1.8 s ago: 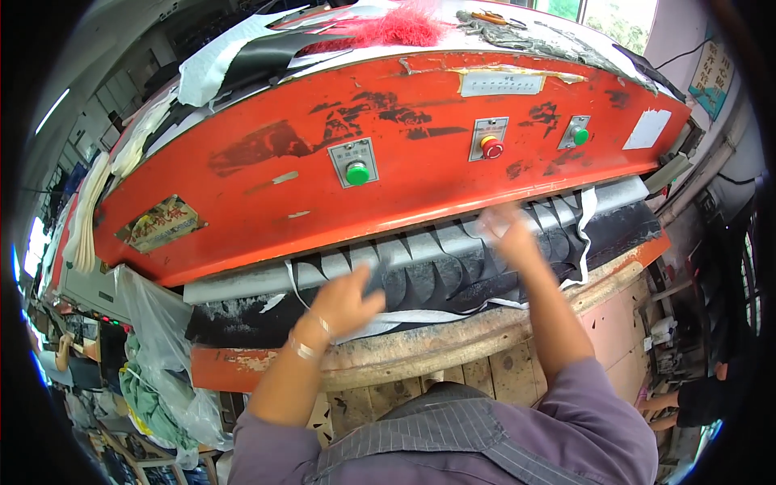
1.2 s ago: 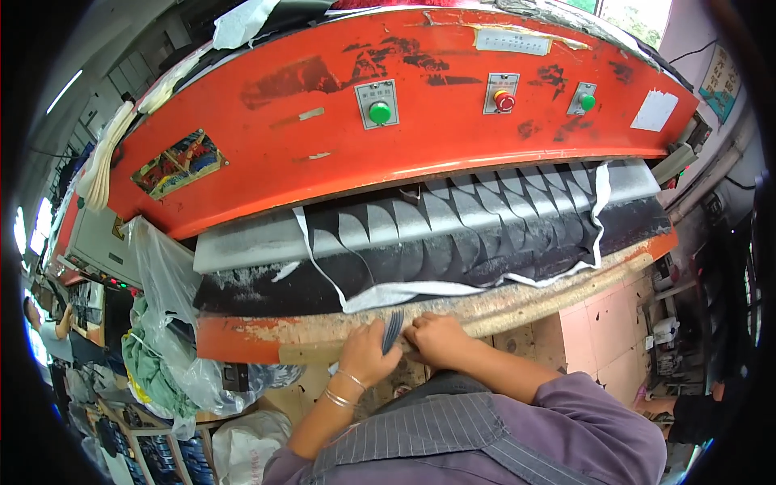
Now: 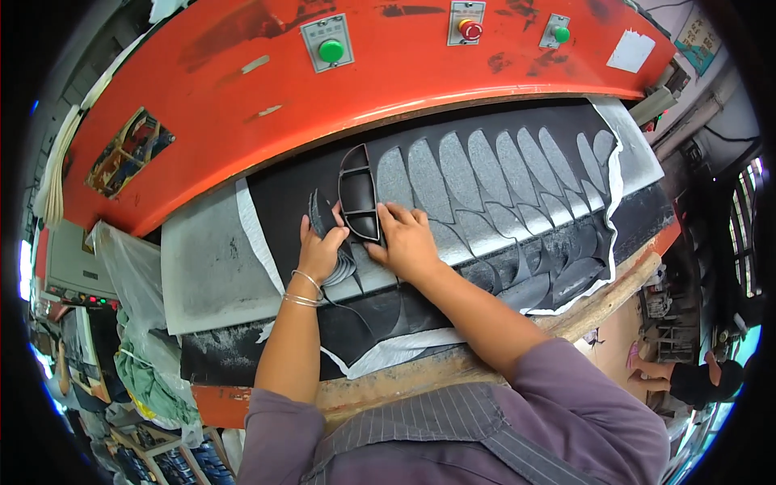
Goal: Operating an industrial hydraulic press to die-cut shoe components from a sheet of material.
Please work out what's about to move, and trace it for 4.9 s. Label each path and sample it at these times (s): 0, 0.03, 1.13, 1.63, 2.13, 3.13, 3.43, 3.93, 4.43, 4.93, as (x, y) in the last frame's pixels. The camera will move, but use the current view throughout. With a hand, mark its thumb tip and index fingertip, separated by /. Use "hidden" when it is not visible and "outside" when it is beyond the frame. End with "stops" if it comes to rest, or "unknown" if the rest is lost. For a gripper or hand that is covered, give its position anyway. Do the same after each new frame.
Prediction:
curved metal cutting die: (358, 194) (357, 192) hidden (339, 165) (351, 180) (315, 205) (325, 211) (315, 192) stops
stack of dark cut pieces: (329, 239) (327, 238) (356, 214) (367, 311) (318, 302) (296, 250) (304, 254) (273, 192) (371, 109) (342, 302)
left hand: (343, 230)/(342, 223) (341, 232)/(340, 224) (359, 236)/(343, 225) (373, 324)/(352, 316) (286, 248)/(310, 246) (306, 241)/(297, 229) (322, 257)/(312, 236) (292, 178)/(283, 175) (378, 142)/(354, 120) (350, 324)/(323, 306)
right hand: (371, 247)/(384, 205) (370, 248)/(382, 206) (457, 161)/(464, 142) (390, 321)/(394, 317) (337, 215)/(371, 187) (316, 252)/(342, 206) (340, 267)/(352, 223) (409, 123)/(442, 96) (553, 51)/(568, 57) (379, 324)/(379, 304)

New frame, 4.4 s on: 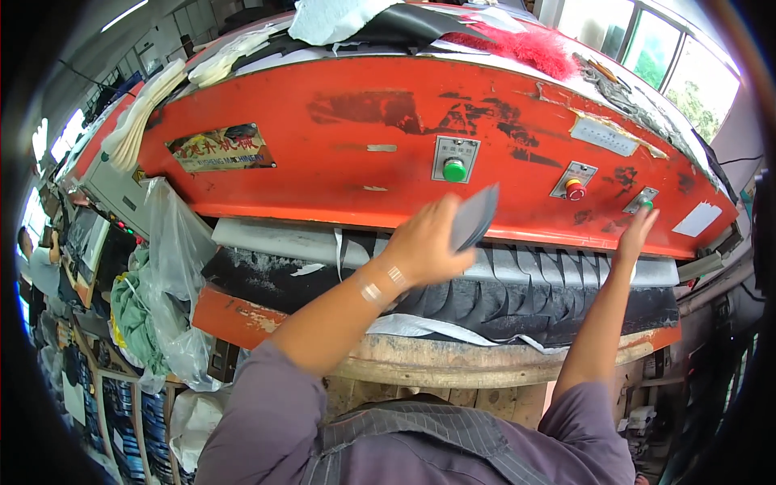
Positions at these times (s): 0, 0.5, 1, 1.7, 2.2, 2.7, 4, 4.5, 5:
curved metal cutting die: (392, 263) (392, 263) (392, 263) (353, 285) (355, 274) (362, 244) (362, 244) (373, 299) (380, 378)
stack of dark cut pieces: (473, 219) (376, 353) (330, 335) (327, 312) (328, 303) (452, 215) (364, 365) (307, 371) (351, 390)
left hand: (465, 255)/(454, 221) (375, 373)/(359, 349) (340, 350)/(345, 341) (333, 313)/(334, 287) (338, 303)/(343, 285) (457, 241)/(443, 205) (356, 389)/(348, 366) (315, 370)/(323, 353) (363, 391)/(371, 374)
right hand: (646, 209)/(655, 211) (396, 376)/(403, 362) (382, 300)/(418, 280) (346, 318)/(374, 276) (359, 317)/(377, 274) (633, 197)/(642, 206) (372, 361)/(379, 348) (355, 311)/(375, 290) (377, 435)/(374, 403)

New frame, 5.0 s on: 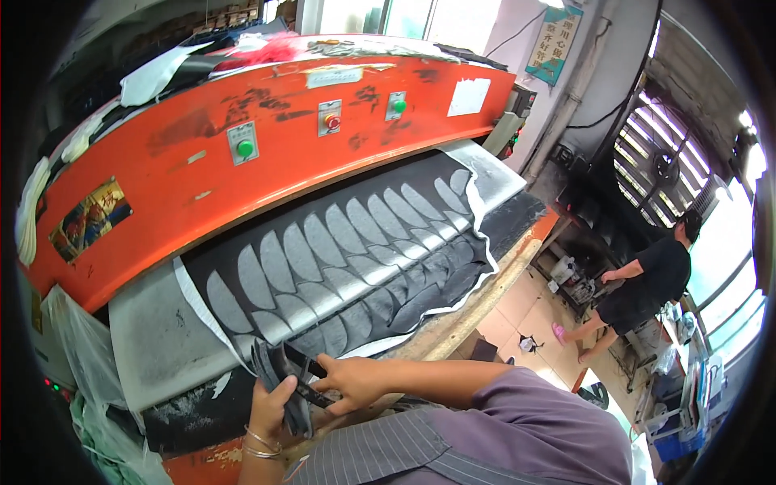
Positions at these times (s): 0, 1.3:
curved metal cutting die: (306, 375) (314, 311)
stack of dark cut pieces: (280, 388) outside
left hand: (288, 379)/(285, 364) outside
right hand: (338, 413)/(311, 390) (339, 190)/(335, 182)

